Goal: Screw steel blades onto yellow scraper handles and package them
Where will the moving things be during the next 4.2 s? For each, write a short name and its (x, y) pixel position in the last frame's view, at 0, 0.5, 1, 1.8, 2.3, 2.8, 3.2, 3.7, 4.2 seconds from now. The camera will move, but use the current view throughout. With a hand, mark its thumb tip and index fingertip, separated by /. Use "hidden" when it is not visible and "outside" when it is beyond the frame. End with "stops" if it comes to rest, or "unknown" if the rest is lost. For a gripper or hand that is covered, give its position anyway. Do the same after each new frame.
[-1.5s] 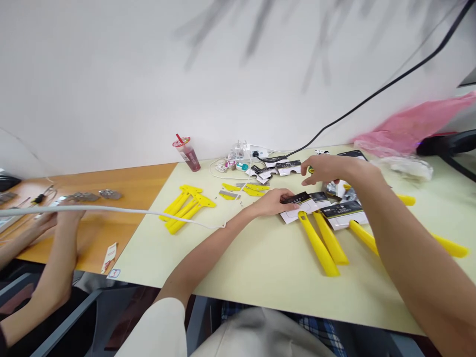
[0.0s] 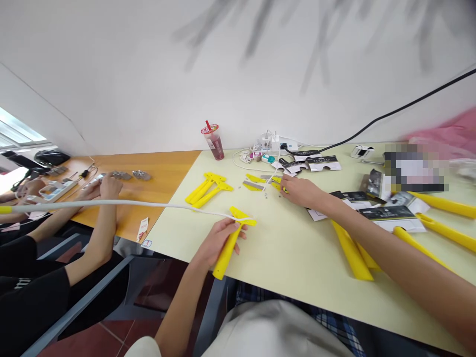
green and yellow screwdriver: (302, 173) (306, 166) (322, 166) (308, 180) (302, 182) (288, 177) (288, 176) (288, 176) (295, 173)
yellow scraper handle: (230, 243) (314, 236) (299, 207) (300, 215) (291, 218) (250, 183) (231, 185) (235, 187) (243, 190)
small yellow clamp plate: (276, 182) (294, 166) (304, 171) (304, 197) (296, 199) (256, 167) hidden hidden hidden
left hand: (244, 224)/(244, 224) (302, 207)/(296, 203) (292, 196)/(292, 195) (296, 199)/(296, 198) (296, 198)/(295, 200) (255, 169)/(256, 171) (246, 168)/(248, 169) (247, 169)/(248, 169) (252, 172)/(254, 172)
right hand: (283, 190)/(282, 192) (298, 173)/(297, 172) (301, 181)/(294, 171) (298, 190)/(305, 192) (292, 193)/(296, 196) (276, 182)/(284, 185) (256, 188)/(262, 187) (280, 190)/(285, 184) (285, 179)/(288, 178)

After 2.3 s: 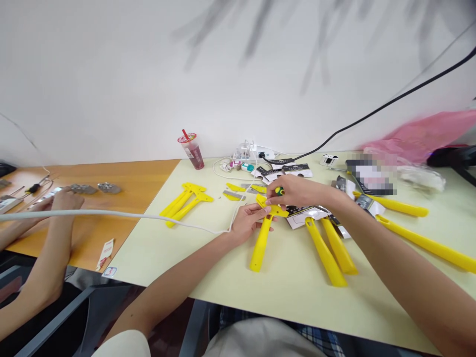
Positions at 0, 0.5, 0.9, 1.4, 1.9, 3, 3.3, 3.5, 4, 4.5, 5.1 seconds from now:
green and yellow screwdriver: (278, 191) (265, 186) (266, 185) (267, 184) (273, 181) (281, 175) (281, 179) (279, 181) (276, 187) (275, 188) (275, 185)
yellow scraper handle: (263, 236) (223, 202) (210, 202) (213, 203) (220, 206) (238, 217) (248, 213) (248, 213) (246, 215) (250, 214) (233, 198)
small yellow clamp plate: (274, 208) (233, 177) hidden hidden hidden hidden hidden hidden hidden hidden hidden
steel scraper blade: hidden hidden hidden (250, 186) (255, 185) (266, 187) (266, 193) (266, 194) (265, 200) (266, 204) (237, 180)
left hand: (273, 208)/(273, 209) (233, 179)/(234, 182) (224, 178)/(226, 179) (225, 179)/(227, 179) (231, 182)/(233, 181) (259, 201)/(261, 203) (263, 206)/(266, 207) (263, 206)/(267, 207) (262, 204)/(263, 206) (262, 204)/(263, 204) (236, 185)/(235, 186)
right hand: (270, 203)/(273, 205) (255, 191)/(262, 194) (237, 198)/(243, 197) (260, 198)/(264, 192) (264, 187)/(267, 186) (265, 187)/(271, 187) (265, 190)/(267, 192) (263, 192)/(267, 195) (263, 199)/(269, 203) (263, 202)/(269, 205) (262, 193)/(269, 195)

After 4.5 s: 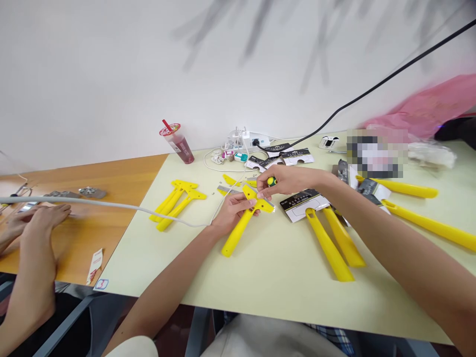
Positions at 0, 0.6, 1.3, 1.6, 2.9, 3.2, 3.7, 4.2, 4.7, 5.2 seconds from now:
green and yellow screwdriver: (271, 181) (271, 176) (259, 194) (262, 192) (256, 190) (255, 191) (259, 188) (263, 188) (264, 188) (269, 183)
yellow scraper handle: (242, 224) (226, 205) (229, 205) (232, 206) (247, 228) (246, 228) (246, 229) (247, 229) (247, 230) (248, 234)
steel scraper blade: (263, 199) (229, 175) (234, 175) (235, 175) hidden hidden hidden hidden hidden (263, 198)
left hand: (258, 200)/(259, 200) (228, 181)/(227, 181) (229, 180)/(229, 182) (233, 182)/(231, 182) (259, 201)/(257, 200) (257, 200)/(256, 200) (260, 200)/(260, 200) (260, 202)/(261, 200) (262, 203)/(263, 202) (265, 209)/(266, 206)
right hand: (259, 198)/(266, 200) (257, 188)/(265, 188) (259, 200)/(257, 203) (262, 198)/(259, 202) (249, 194)/(251, 197) (250, 194)/(252, 197) (249, 195)/(253, 198) (252, 197)/(254, 200) (253, 199)/(256, 199) (257, 200)/(262, 193)

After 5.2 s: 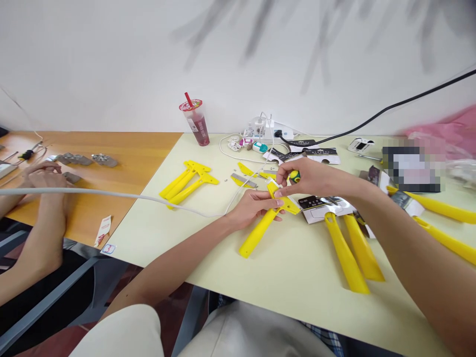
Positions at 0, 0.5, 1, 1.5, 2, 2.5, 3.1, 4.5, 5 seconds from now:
green and yellow screwdriver: (293, 178) (294, 179) (295, 178) (293, 182) (289, 183) (293, 172) (264, 191) (290, 172) (293, 172)
yellow scraper handle: (261, 226) (261, 227) (260, 225) (260, 225) (261, 228) (246, 199) (242, 193) (259, 210) (258, 210)
small yellow clamp plate: hidden hidden hidden hidden hidden (259, 171) (243, 164) (263, 178) (264, 178)
steel scraper blade: (284, 192) (285, 195) (286, 195) (285, 194) (285, 197) (260, 165) (244, 159) (262, 170) (264, 170)
left hand: (286, 203)/(284, 201) (286, 205)/(285, 203) (286, 203)/(285, 202) (286, 204)/(284, 203) (286, 203)/(282, 203) (252, 169)/(250, 173) (243, 166)/(242, 168) (269, 182)/(262, 188) (269, 181)/(263, 186)
right hand: (277, 193)/(282, 187) (273, 193)/(280, 193) (276, 191)/(278, 188) (275, 192)/(281, 192) (273, 194)/(281, 195) (278, 175)/(280, 178) (259, 193)/(257, 196) (271, 183)/(276, 181) (270, 182)/(276, 186)

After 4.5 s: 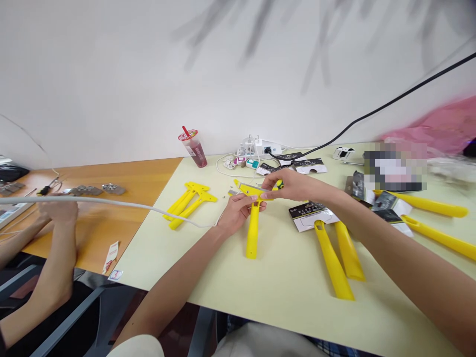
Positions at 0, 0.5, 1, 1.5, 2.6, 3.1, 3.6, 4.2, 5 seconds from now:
green and yellow screwdriver: (277, 185) (280, 185) (280, 183) (278, 188) (276, 187) (281, 183) (283, 182) (283, 179) (303, 169)
yellow scraper handle: (254, 223) (253, 223) (253, 223) (254, 224) (254, 223) (254, 223) (252, 219) (254, 209) (250, 217)
small yellow clamp plate: (254, 192) (256, 193) (255, 192) (253, 192) (251, 192) (255, 192) (259, 191) (263, 187) hidden
steel scraper blade: (253, 185) (254, 186) (253, 185) (253, 186) (250, 187) (254, 186) (259, 185) (263, 182) (270, 178)
left hand: (259, 196)/(255, 202) (260, 195)/(256, 200) (259, 195)/(256, 200) (261, 197)/(256, 202) (259, 196)/(256, 200) (257, 194)/(255, 199) (264, 195)/(251, 181) (265, 207)/(267, 190) (263, 200)/(252, 185)
right hand: (261, 197)/(267, 195) (259, 196)/(268, 199) (265, 192)/(266, 191) (266, 197)/(268, 198) (265, 194)/(267, 195) (261, 189)/(268, 192) (265, 189)/(273, 194) (268, 185)/(272, 189) (277, 175)/(279, 179)

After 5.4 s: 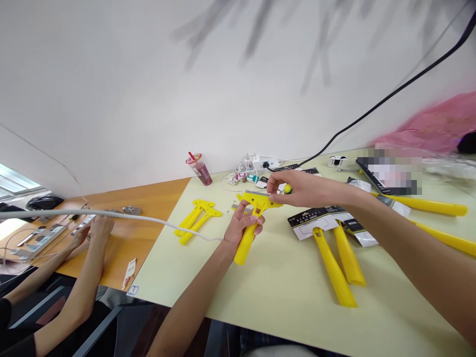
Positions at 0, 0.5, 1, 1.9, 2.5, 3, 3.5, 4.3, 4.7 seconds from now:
green and yellow screwdriver: (286, 188) (285, 181) (266, 189) (260, 196) (268, 182) (266, 185) stops
yellow scraper handle: (249, 230) (248, 230) (230, 214) (234, 217) (248, 230) (250, 233) stops
steel scraper blade: (261, 193) (264, 193) (235, 187) (239, 189) (264, 200) (269, 205) stops
left hand: (260, 217)/(250, 203) (256, 215)/(248, 202) (234, 201)/(227, 195) (238, 204)/(233, 194) (257, 215)/(252, 206) (261, 218)/(257, 210) stops
right hand: (272, 200)/(272, 197) (265, 188)/(273, 192) (259, 187)/(264, 183) (252, 195)/(260, 191) (261, 177)/(269, 171) (258, 181)/(266, 176) stops

